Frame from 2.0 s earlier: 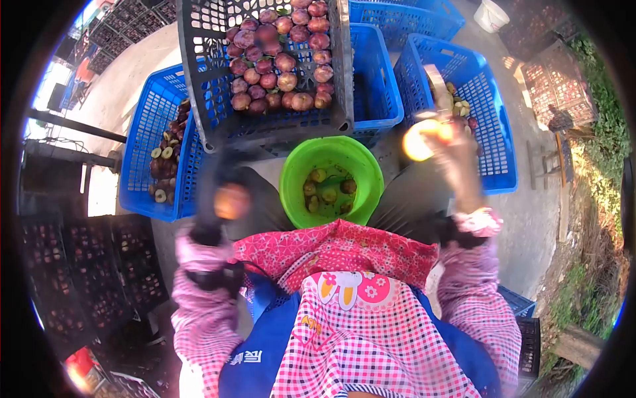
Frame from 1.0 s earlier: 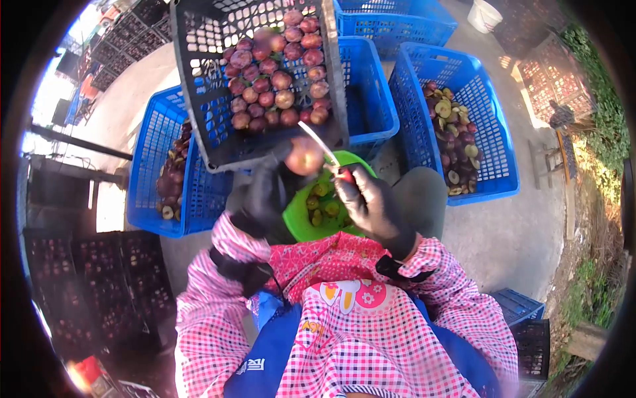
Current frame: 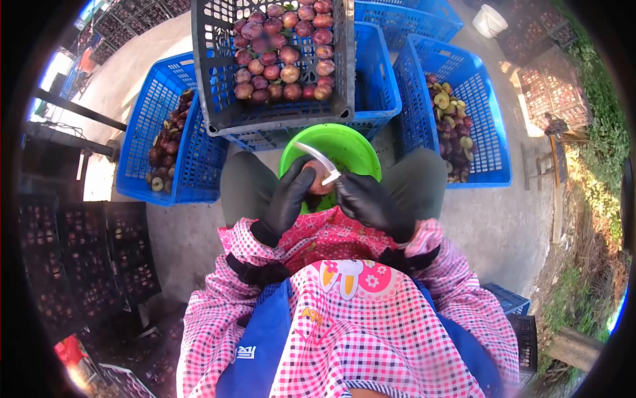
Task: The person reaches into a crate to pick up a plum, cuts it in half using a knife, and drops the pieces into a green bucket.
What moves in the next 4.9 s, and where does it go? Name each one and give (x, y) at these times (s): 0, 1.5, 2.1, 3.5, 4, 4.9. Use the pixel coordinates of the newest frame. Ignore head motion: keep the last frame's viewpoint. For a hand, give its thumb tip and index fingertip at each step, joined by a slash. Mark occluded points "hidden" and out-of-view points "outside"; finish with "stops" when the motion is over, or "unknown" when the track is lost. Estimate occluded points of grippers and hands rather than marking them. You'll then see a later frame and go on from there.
red-handled knife: (326, 167) (324, 179) (327, 173) (333, 176) (393, 100) (486, 134)
red-orange plum: (317, 177) (320, 166) (319, 162) (336, 202) (257, 160) hidden
left hand: (311, 169)/(319, 155) (314, 164)/(323, 151) (318, 167)/(316, 141) (328, 179)/(344, 195) (242, 158)/(251, 148) (304, 54)/(301, 46)
right hand: (343, 189)/(344, 204) (327, 197)/(332, 182) (327, 196)/(329, 184) (329, 197)/(331, 179) (404, 130)/(386, 120) (476, 140)/(476, 142)

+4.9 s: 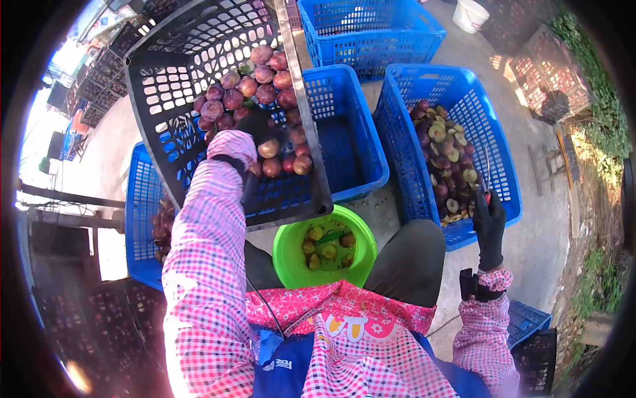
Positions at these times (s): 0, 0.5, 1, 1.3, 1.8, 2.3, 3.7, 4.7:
red-handled knife: (488, 184) (321, 227) (306, 281) (305, 288) (304, 284) (308, 290) (299, 295) (298, 284)
red plum: hidden (307, 255) (287, 284) (299, 287) (300, 295) (287, 280) (285, 303) (289, 287)
left hand: (272, 125)/(269, 114) (274, 252)/(313, 249) (265, 273)/(294, 274) (279, 282)/(303, 277) (284, 295)/(312, 288) (278, 290)/(284, 259) (279, 316)/(288, 280) (298, 302)/(285, 268)
right hand: (476, 195)/(476, 194) (312, 266)/(322, 239) (313, 303)/(317, 294) (315, 308)/(322, 299) (314, 303)/(326, 294) (318, 312)/(322, 302) (307, 316)/(308, 302) (307, 309)/(309, 303)

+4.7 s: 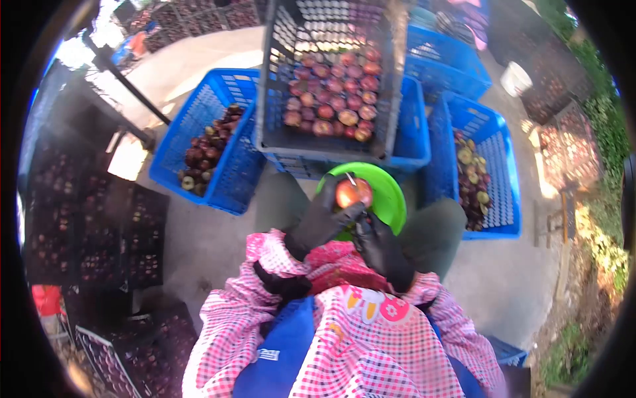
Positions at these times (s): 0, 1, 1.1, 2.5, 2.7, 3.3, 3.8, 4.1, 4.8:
red-handled knife: (357, 199) (365, 208) (346, 246) (473, 156) (477, 153) (372, 175) (367, 196) (363, 197) (365, 203)
red plum: (353, 194) (372, 226) (362, 245) hidden hidden hidden hidden hidden hidden
purple-red plum: (322, 127) (322, 127) (322, 127) hidden hidden (355, 182) (359, 206) (359, 207) (356, 191)
left hand: (361, 204)/(352, 181) (374, 228)/(381, 217) (373, 233)/(380, 223) (319, 126)/(317, 121) (317, 129)/(314, 129) (345, 175)/(367, 174) (341, 191)/(369, 196) (346, 195)/(362, 195) (349, 193)/(355, 178)
right hand: (357, 224)/(356, 223) (357, 235)/(374, 217) (354, 244)/(367, 227) (467, 165)/(469, 164) (470, 165)/(467, 162) (372, 197)/(375, 194) (365, 220)/(378, 219) (367, 222)/(370, 223) (367, 222)/(376, 223)

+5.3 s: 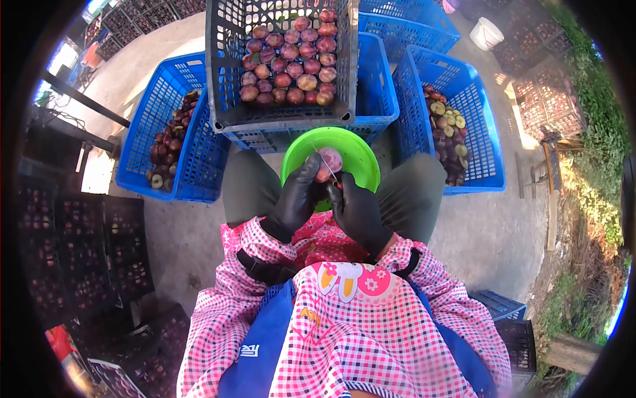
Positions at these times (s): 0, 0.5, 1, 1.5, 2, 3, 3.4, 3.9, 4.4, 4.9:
red-handled knife: (329, 171) (332, 174) (328, 167) (371, 138) (343, 150) (407, 101) (460, 107) (451, 96) (399, 87) (319, 161)
purple-red plum: (326, 164) (324, 163) (321, 159) (313, 163) (340, 177) (266, 183) hidden hidden hidden hidden
red plum: hidden hidden hidden hidden hidden hidden hidden hidden (314, 51) (323, 190)
left hand: (316, 159)/(334, 155) (319, 162)/(330, 149) (319, 165)/(323, 145) (310, 161)/(320, 150) (320, 161)/(337, 174) (259, 151)/(268, 146) (287, 57)/(282, 47) (291, 59)/(290, 50) (314, 55)/(316, 53) (306, 160)/(333, 168)
right hand: (329, 189)/(337, 183) (331, 192)/(339, 184) (330, 189)/(336, 181) (342, 174)/(353, 154) (321, 186)/(343, 162) (393, 135)/(398, 125) (452, 115)/(455, 111) (436, 111)/(436, 106) (388, 105)/(384, 96) (324, 177)/(331, 165)

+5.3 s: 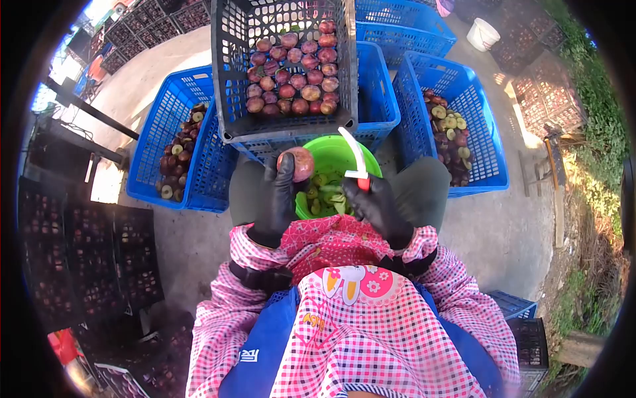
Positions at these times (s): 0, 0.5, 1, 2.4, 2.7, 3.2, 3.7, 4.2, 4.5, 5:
red-handled knife: (358, 161) (346, 152) (319, 193) (335, 169) (325, 179) (325, 178) (324, 178) (329, 177) (330, 178) (328, 172)
red plum: (296, 164) (313, 178) (309, 165) (314, 166) (314, 166) (318, 168) (323, 170) (324, 165) stops
left hand: (292, 161)/(301, 156) (290, 170)/(320, 172) (292, 161)/(313, 155) (306, 169)/(308, 152) (308, 170)/(310, 157) (310, 169)/(317, 159) (322, 178)/(320, 152) (320, 171)/(322, 152) (307, 163)/(322, 151) (324, 180)/(310, 153)
right hand: (339, 190)/(338, 185) (341, 176)/(345, 165) (323, 211)/(326, 199) (338, 190)/(341, 182) (328, 196)/(336, 189) (327, 194)/(334, 186) (331, 200)/(333, 183) (332, 196)/(337, 185) (331, 197)/(335, 186) (330, 196)/(333, 190)

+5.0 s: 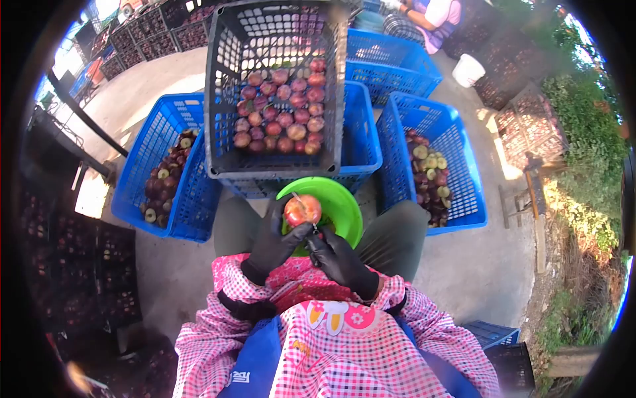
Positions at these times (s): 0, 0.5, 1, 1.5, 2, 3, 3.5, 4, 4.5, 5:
red-handled knife: (309, 217) (326, 203) (318, 206) (310, 228) (292, 235) (357, 171) (325, 199) (335, 193) (444, 161) (451, 192)
red plum: (302, 211) (317, 229) (312, 233) (306, 238) (306, 234) (305, 227) (300, 252) (302, 246) hidden hidden
left hand: (305, 225)/(293, 197) (295, 218)/(318, 223) (293, 220)/(308, 223) (291, 213)/(312, 220) (295, 220)/(316, 228) (302, 225)/(312, 219) (300, 226)/(318, 219) (286, 204)/(308, 201) (260, 108)/(255, 100) (330, 102)/(329, 102)
right hand: (311, 240)/(313, 235) (303, 244)/(322, 218) (302, 245)/(316, 218) (302, 249)/(319, 225) (300, 255)/(310, 235) (354, 198)/(337, 194) (321, 231)/(323, 212) (329, 228)/(331, 202) (436, 174)/(441, 171) (443, 197)/(445, 197)

